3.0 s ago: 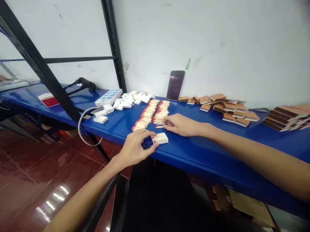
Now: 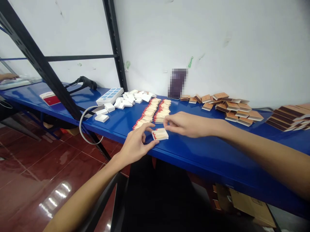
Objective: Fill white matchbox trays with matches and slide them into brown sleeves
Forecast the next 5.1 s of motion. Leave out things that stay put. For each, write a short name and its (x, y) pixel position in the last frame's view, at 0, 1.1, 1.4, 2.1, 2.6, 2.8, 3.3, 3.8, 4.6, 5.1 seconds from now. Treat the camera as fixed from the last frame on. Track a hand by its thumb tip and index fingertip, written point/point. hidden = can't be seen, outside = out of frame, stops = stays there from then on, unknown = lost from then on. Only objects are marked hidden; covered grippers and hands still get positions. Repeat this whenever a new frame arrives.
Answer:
red-tipped match: hidden (160, 128) (160, 128) (159, 134) hidden hidden hidden hidden hidden hidden
left hand: (157, 141)/(155, 127) (157, 142)/(156, 132) (156, 142)/(156, 132) (157, 140)/(156, 132) (158, 141)/(156, 138) (158, 141)/(156, 138) (157, 141)/(156, 129) (157, 141)/(155, 132) (158, 142)/(157, 136) (158, 143)/(157, 137)
right hand: (165, 129)/(169, 131) (165, 127)/(168, 129) (164, 128)/(167, 131) (164, 134)/(167, 137) (166, 122)/(165, 124) (166, 123)/(166, 124) (166, 123)/(171, 126) (163, 132)/(162, 133) (165, 123)/(164, 123) (165, 124)/(168, 126)

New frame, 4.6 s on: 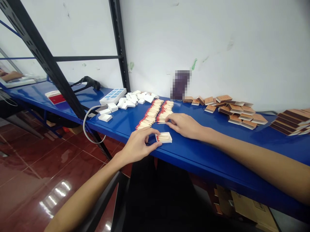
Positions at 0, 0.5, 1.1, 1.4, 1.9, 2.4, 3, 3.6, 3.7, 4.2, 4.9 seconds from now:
red-tipped match: hidden hidden (168, 121) (170, 127) (165, 131) hidden hidden hidden hidden hidden hidden
right hand: (168, 123)/(167, 124) (168, 124)/(170, 127) (172, 122)/(175, 125) (174, 126)/(180, 129) (170, 130)/(176, 134) (166, 135)/(167, 136) (165, 127)/(168, 131) (168, 130)/(171, 133) (168, 125)/(170, 128) (167, 126)/(168, 127) (167, 125)/(165, 125)

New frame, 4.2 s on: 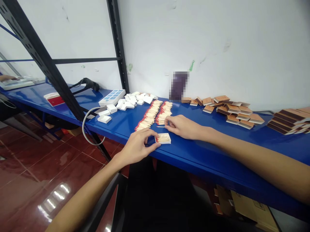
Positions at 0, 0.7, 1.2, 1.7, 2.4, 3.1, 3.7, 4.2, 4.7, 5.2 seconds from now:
red-tipped match: (161, 126) (162, 127) (161, 127) (161, 128) (164, 130) (163, 129) (172, 152) hidden hidden hidden
left hand: (160, 144)/(159, 140) (160, 143)/(156, 139) (158, 141)/(163, 141) (159, 143)/(162, 139) (159, 142)/(160, 143) (159, 143)/(160, 128) (160, 143)/(160, 137) (160, 143)/(161, 133) (159, 143)/(165, 139) (160, 143)/(164, 136)
right hand: (166, 127)/(167, 128) (166, 126)/(164, 126) (165, 127)/(163, 129) (164, 127)/(163, 128) (168, 128)/(170, 131) (167, 128)/(168, 131) (171, 132)/(171, 133) (171, 139)/(174, 141) (169, 124)/(166, 124) (166, 124)/(167, 127)

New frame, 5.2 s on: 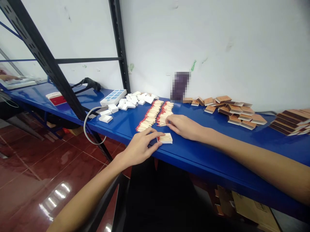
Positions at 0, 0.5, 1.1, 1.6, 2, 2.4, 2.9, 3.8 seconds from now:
left hand: (161, 143)/(165, 136) (161, 143)/(163, 132) (161, 142)/(162, 132) (160, 143)/(160, 127) (160, 142)/(160, 132) (161, 143)/(162, 140) (161, 143)/(162, 136) (161, 142)/(165, 138)
right hand: (167, 124)/(168, 127) (167, 127)/(172, 130) (165, 128)/(168, 130) (169, 126)/(171, 129) (165, 130)/(169, 134) (169, 125)/(168, 127) (168, 125)/(170, 127) (169, 126)/(174, 129)

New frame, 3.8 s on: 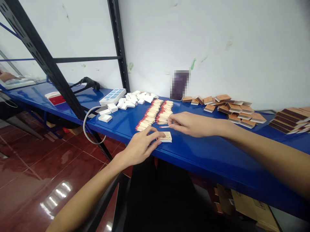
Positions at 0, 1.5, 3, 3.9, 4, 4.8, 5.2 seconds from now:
left hand: (160, 141)/(165, 137) (161, 142)/(163, 136) (161, 142)/(161, 136) (161, 141)/(162, 136) (160, 142)/(161, 137) (161, 142)/(161, 137) (160, 141)/(159, 125)
right hand: (169, 126)/(174, 129) (167, 123)/(167, 125) (166, 124)/(162, 124) (162, 132)/(165, 134) (165, 126)/(166, 127) (167, 123)/(168, 126) (166, 131)/(171, 133)

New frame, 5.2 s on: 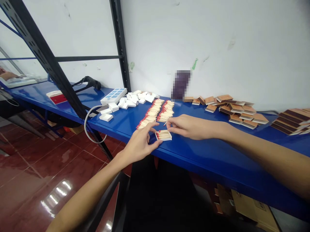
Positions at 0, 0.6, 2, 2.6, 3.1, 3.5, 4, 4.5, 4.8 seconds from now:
brown matchbox sleeve: (211, 108) (211, 108) (211, 108) (214, 106) (218, 122) (201, 135) (186, 132) (251, 95) (286, 121)
left hand: (161, 141)/(160, 125) (161, 141)/(163, 138) (161, 141)/(162, 131) (161, 141)/(163, 138) (160, 139)/(161, 135) (166, 139)/(166, 127) (175, 152)/(176, 122) (170, 141)/(174, 128) (171, 137)/(174, 132)
right hand: (167, 130)/(172, 133) (168, 123)/(168, 126) (164, 137)/(168, 140) (195, 120)/(194, 119) (212, 132)/(207, 130) (193, 145)/(186, 136) (179, 146)/(173, 137) (238, 108)/(231, 106) (280, 126)/(272, 126)

